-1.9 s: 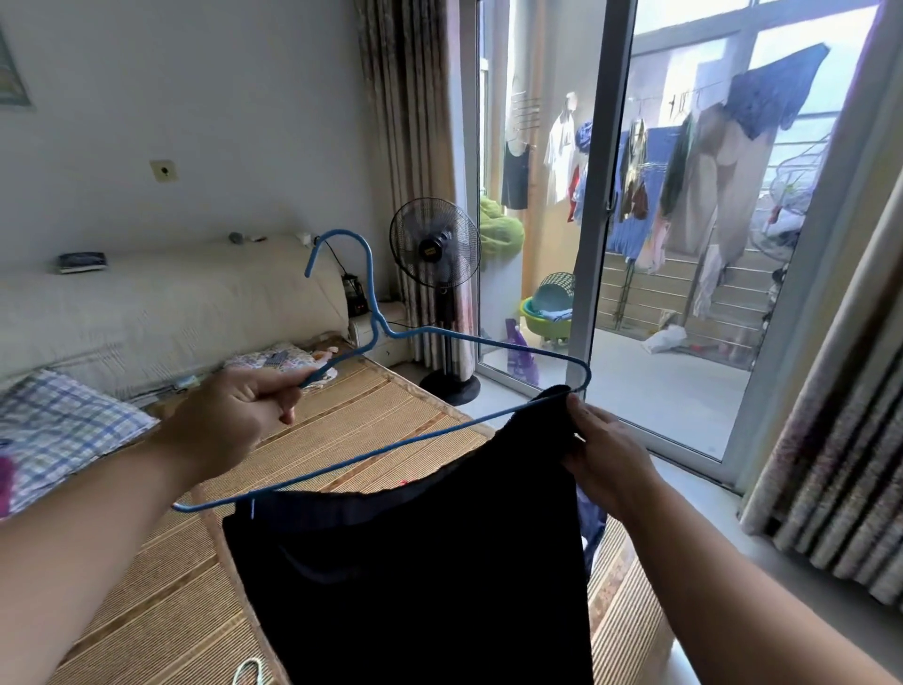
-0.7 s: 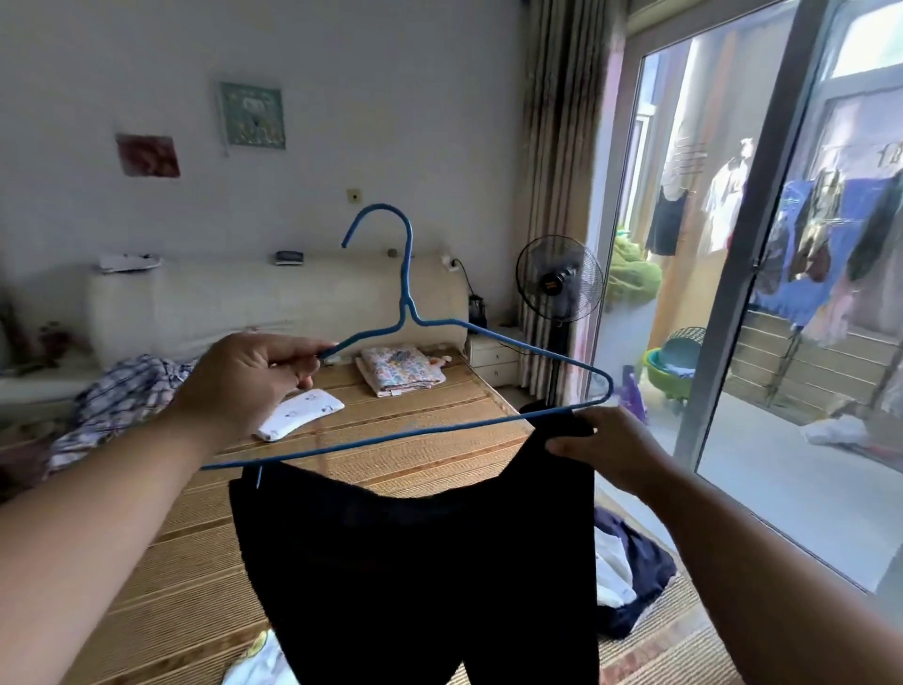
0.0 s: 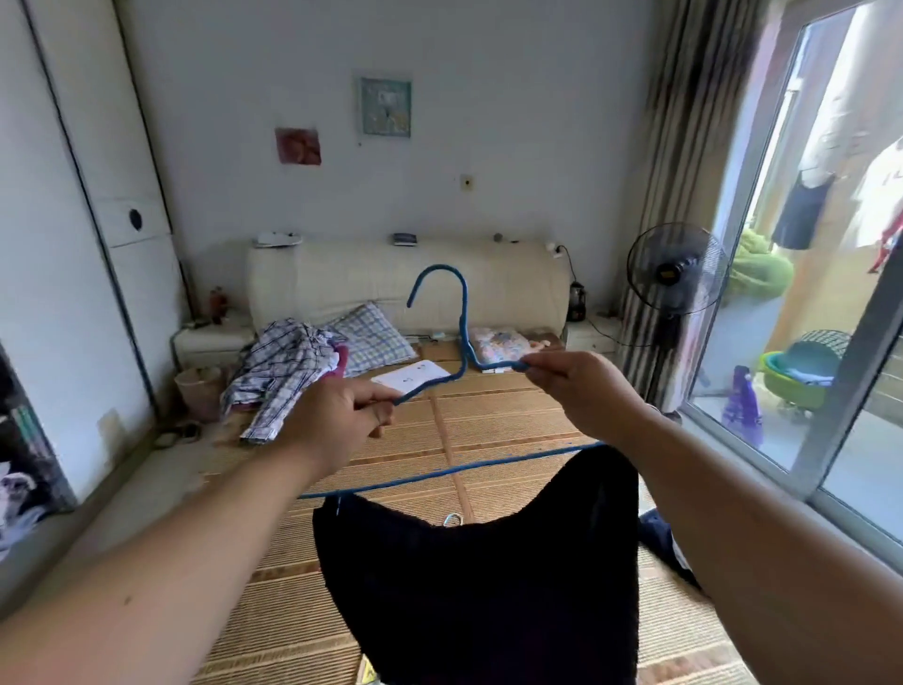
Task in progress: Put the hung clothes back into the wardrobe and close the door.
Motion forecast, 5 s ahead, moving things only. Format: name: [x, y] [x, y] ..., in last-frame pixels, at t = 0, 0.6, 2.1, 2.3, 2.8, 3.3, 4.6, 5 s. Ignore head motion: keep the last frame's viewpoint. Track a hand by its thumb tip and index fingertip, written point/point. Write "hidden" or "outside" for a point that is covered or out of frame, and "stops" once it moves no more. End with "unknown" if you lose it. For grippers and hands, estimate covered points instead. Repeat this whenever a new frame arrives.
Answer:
black shorts on blue hanger: [480, 572] [398, 587] [433, 520] [427, 499] [269, 506] outside outside outside
white and yellow printed pants on hanger: [368, 671] [368, 671] [498, 538] [495, 510] [379, 469] outside outside outside
left hand: [392, 405]/[407, 394] [384, 412]/[400, 421] [421, 472]/[430, 475] [415, 444]/[425, 448] [240, 378]/[255, 382] outside outside outside
right hand: [523, 373]/[511, 367] [429, 481]/[424, 475] [469, 514]/[472, 514] [464, 488]/[467, 489] [343, 433]/[343, 433] outside outside outside

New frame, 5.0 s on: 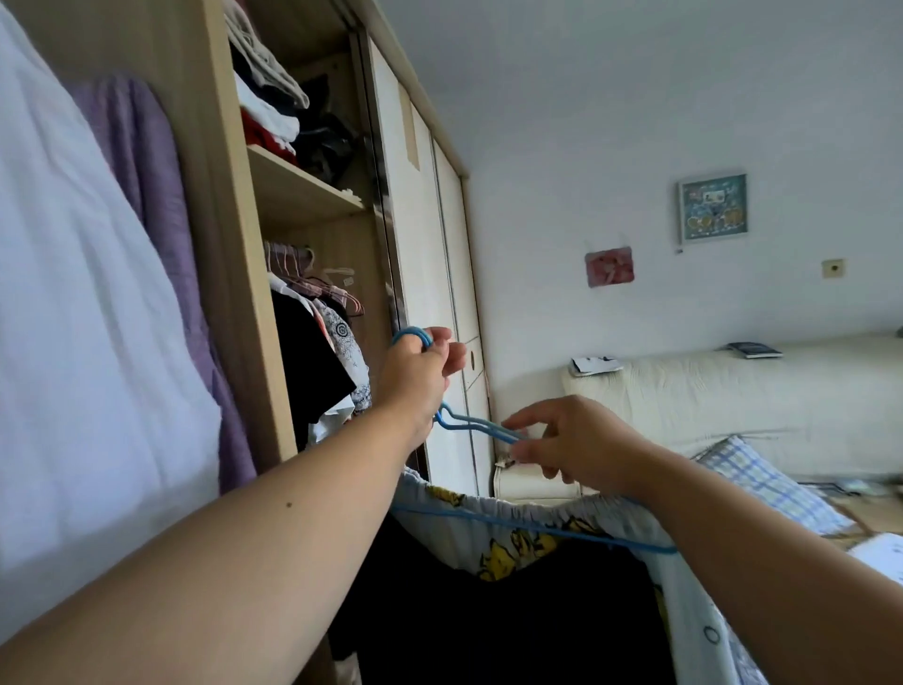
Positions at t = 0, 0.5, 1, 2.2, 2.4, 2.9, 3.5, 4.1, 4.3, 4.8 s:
black shorts on blue hanger: [501, 621] [452, 417] [357, 380] [218, 342] [207, 355] [243, 362] hidden hidden hidden hidden
white and yellow printed pants on hanger: [536, 540] [456, 389] [363, 346] [262, 305] [264, 313] [291, 332] hidden hidden hidden hidden
left hand: [437, 341]/[452, 336] [386, 270]/[388, 266] [287, 242]/[297, 242] [188, 240]/[174, 222] [186, 250]/[172, 221] [246, 258]/[230, 232] [475, 391]/[472, 370] [631, 457]/[631, 447] [644, 464]/[645, 454] [632, 447]/[640, 443]
right hand: [507, 447]/[497, 424] [440, 333]/[437, 326] [339, 303]/[343, 305] [227, 263]/[217, 260] [237, 271]/[228, 268] [271, 260]/[267, 238] [482, 391]/[476, 365] [658, 462]/[655, 445] [669, 469]/[669, 454] [660, 458]/[669, 450]

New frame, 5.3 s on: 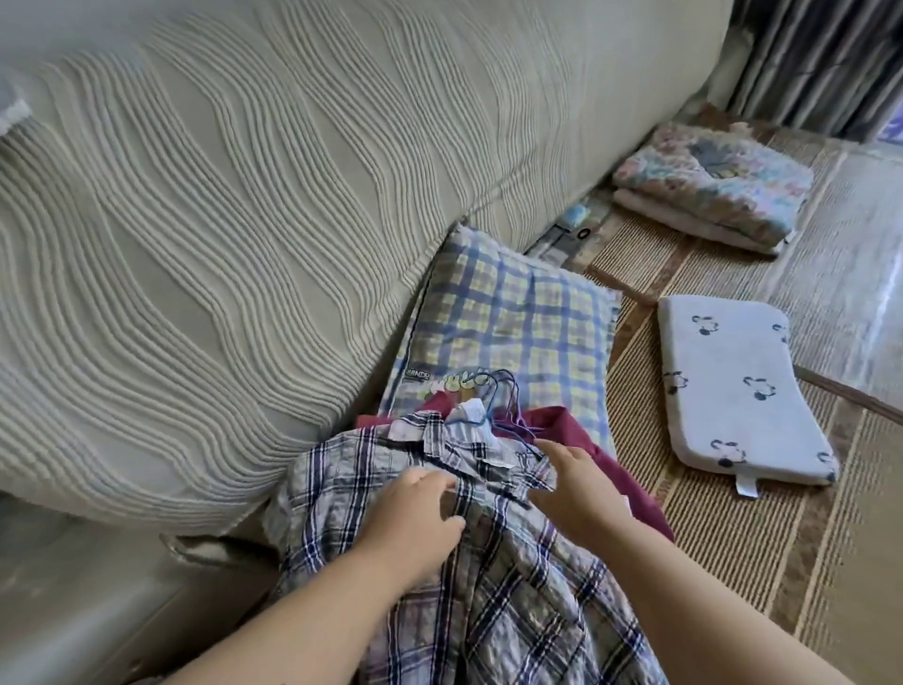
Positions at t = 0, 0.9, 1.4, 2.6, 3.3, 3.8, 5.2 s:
left hand: [458, 513]/[457, 469] [466, 438]/[457, 395] [514, 415]/[506, 415] unknown
right hand: [529, 487]/[535, 433] [518, 440]/[530, 442] [498, 503]/[508, 497] unknown

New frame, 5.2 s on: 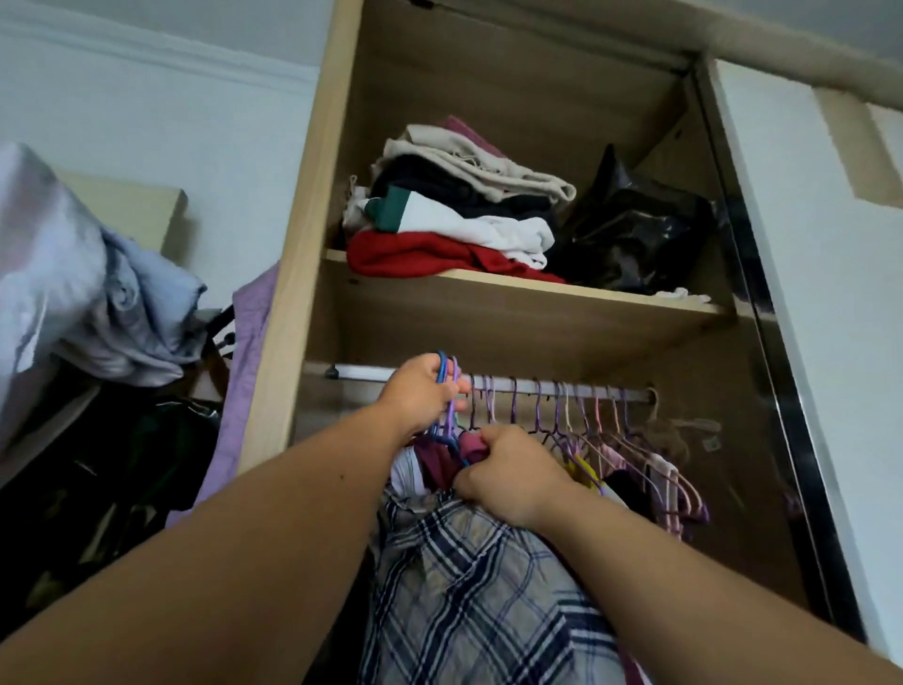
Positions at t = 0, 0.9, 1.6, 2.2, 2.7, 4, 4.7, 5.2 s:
bunch of plaid, white and magenta shirts on hangers: [480, 586] [418, 477] [422, 503] [461, 578] stops
white sliding wardrobe door: [832, 367] [832, 367] [832, 367] [832, 367] [832, 367] outside [699, 505] [619, 509]
left hand: [451, 384]/[458, 373] [411, 394]/[405, 371] [407, 413]/[385, 394] [560, 459]/[550, 394] [847, 571]/[783, 479] [641, 583]/[624, 516] [432, 534]/[429, 445] [350, 538]/[351, 446]
right hand: [454, 482]/[471, 478] [415, 411]/[423, 413] [420, 413]/[428, 423] [573, 443]/[586, 381] [814, 514]/[838, 443] [656, 566]/[641, 484] [499, 583]/[496, 494] [421, 580]/[439, 470]

